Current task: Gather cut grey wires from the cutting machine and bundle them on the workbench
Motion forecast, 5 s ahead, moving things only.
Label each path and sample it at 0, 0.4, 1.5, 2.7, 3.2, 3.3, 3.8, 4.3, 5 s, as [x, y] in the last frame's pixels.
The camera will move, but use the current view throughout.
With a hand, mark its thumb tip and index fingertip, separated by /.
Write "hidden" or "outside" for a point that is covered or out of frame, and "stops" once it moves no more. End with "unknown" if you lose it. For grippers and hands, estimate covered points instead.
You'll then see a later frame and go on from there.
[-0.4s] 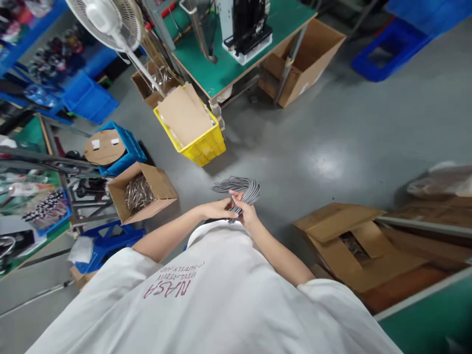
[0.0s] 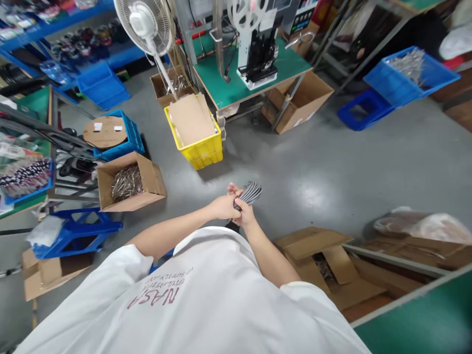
bundle of cut grey wires: [250, 194] [209, 211] [301, 180] hidden [309, 185] [314, 180] [257, 199] [223, 211] [299, 182]
left hand: [237, 215]/[243, 204] [185, 225]/[190, 212] [191, 196]/[203, 193] [195, 200]/[205, 198] [213, 182]/[227, 181] [217, 179]/[233, 177] [174, 212]/[184, 209] [183, 202]/[192, 199] [209, 184]/[221, 177]
right hand: [236, 200]/[237, 195] [188, 206]/[189, 203] [278, 170]/[281, 174] unknown

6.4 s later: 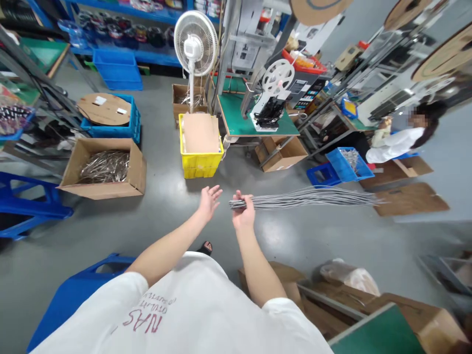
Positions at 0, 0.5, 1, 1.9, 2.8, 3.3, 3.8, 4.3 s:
bundle of cut grey wires: [299, 199] [249, 217] [209, 229] [281, 201] [258, 213] [291, 193] [200, 230] [244, 213]
left hand: [212, 186]/[224, 185] [202, 200]/[210, 198] [187, 201]/[194, 202] [216, 198]/[224, 194] [190, 204]/[197, 204] [224, 191]/[229, 185] [146, 229]/[156, 224] [181, 202]/[191, 200]
right hand: [248, 197]/[250, 199] [254, 210]/[258, 210] [245, 214]/[249, 213] [249, 204]/[252, 208] [276, 200]/[279, 204] [239, 203]/[241, 206] [235, 216]/[239, 216] [272, 196]/[276, 200]

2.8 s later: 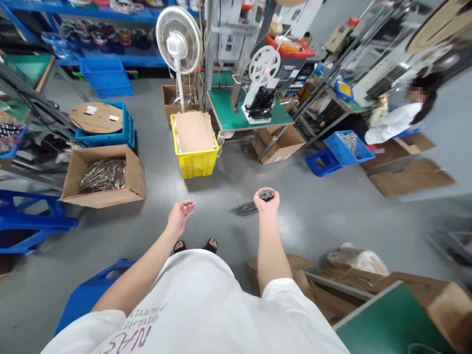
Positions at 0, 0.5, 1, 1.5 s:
bundle of cut grey wires: [253, 205] [281, 180] [197, 228] [239, 206]
left hand: [183, 203]/[191, 202] [215, 186]/[220, 180] [144, 232]/[153, 227] [175, 202]/[186, 199]
right hand: [269, 190]/[272, 193] [232, 197]/[234, 199] [231, 210]/[235, 209] [264, 186]/[269, 189]

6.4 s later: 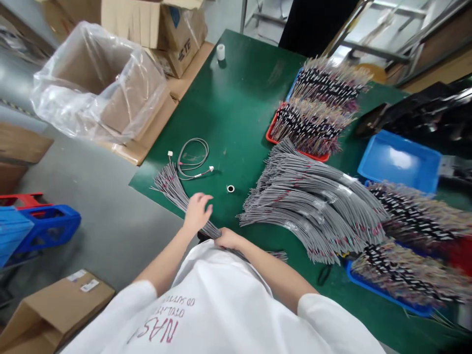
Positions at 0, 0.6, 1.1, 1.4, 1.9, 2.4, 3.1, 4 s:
bundle of cut grey wires: hidden [214, 225] [209, 233] stops
small roll of clear tape: [231, 189] [184, 226] [201, 247] [196, 249] [194, 249] [200, 231] [207, 228] [188, 217]
left hand: [214, 209]/[210, 201] [185, 223]/[184, 219] [203, 247]/[201, 244] [203, 251]/[200, 252] [200, 249]/[196, 250] [201, 239]/[205, 228] [206, 232]/[213, 223] [187, 217]/[192, 212]

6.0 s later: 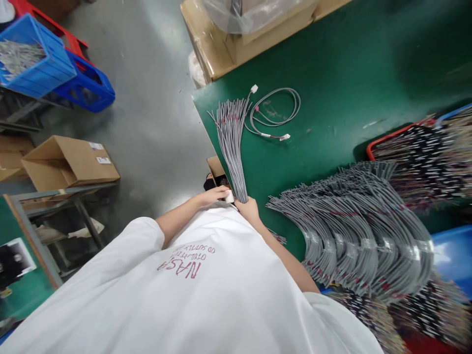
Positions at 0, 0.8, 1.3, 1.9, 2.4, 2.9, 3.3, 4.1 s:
small roll of clear tape: [229, 197] [247, 182] [248, 186] [233, 186] [249, 186] [247, 187] [248, 186] [232, 188]
left hand: [231, 192]/[230, 198] [250, 184]/[249, 185] [238, 182]/[241, 184] [233, 175]/[233, 185] [249, 177]/[247, 181] [253, 177]/[249, 177] [237, 182]/[237, 184] [233, 177]/[233, 184]

